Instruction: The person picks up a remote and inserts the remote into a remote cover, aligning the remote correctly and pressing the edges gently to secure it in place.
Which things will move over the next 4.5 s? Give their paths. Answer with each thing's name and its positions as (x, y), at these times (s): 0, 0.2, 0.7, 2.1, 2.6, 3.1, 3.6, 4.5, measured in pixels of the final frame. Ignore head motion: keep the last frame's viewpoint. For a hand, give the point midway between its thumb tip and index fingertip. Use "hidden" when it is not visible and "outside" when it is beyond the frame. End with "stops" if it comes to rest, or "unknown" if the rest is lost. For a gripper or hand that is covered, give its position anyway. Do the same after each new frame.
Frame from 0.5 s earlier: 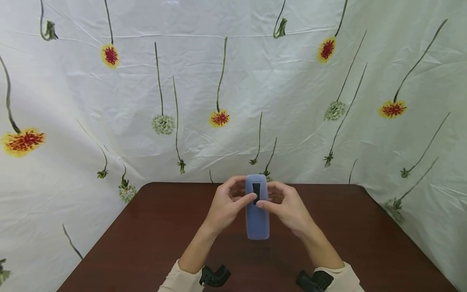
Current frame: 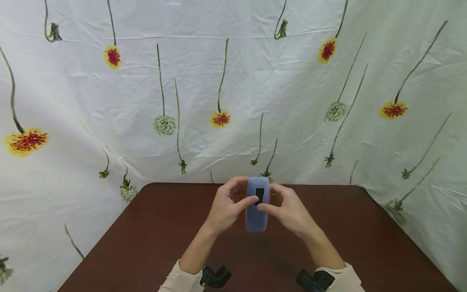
remote in translucent blue cover: (258, 204) (258, 202) (261, 196) (261, 186) (263, 186) (262, 187) (263, 188) (256, 228)
left hand: (246, 190) (246, 189) (249, 196) (246, 187) (249, 189) (249, 188) (249, 187) (242, 224)
right hand: (247, 198) (249, 198) (255, 197) (254, 185) (256, 186) (257, 186) (257, 186) (251, 223)

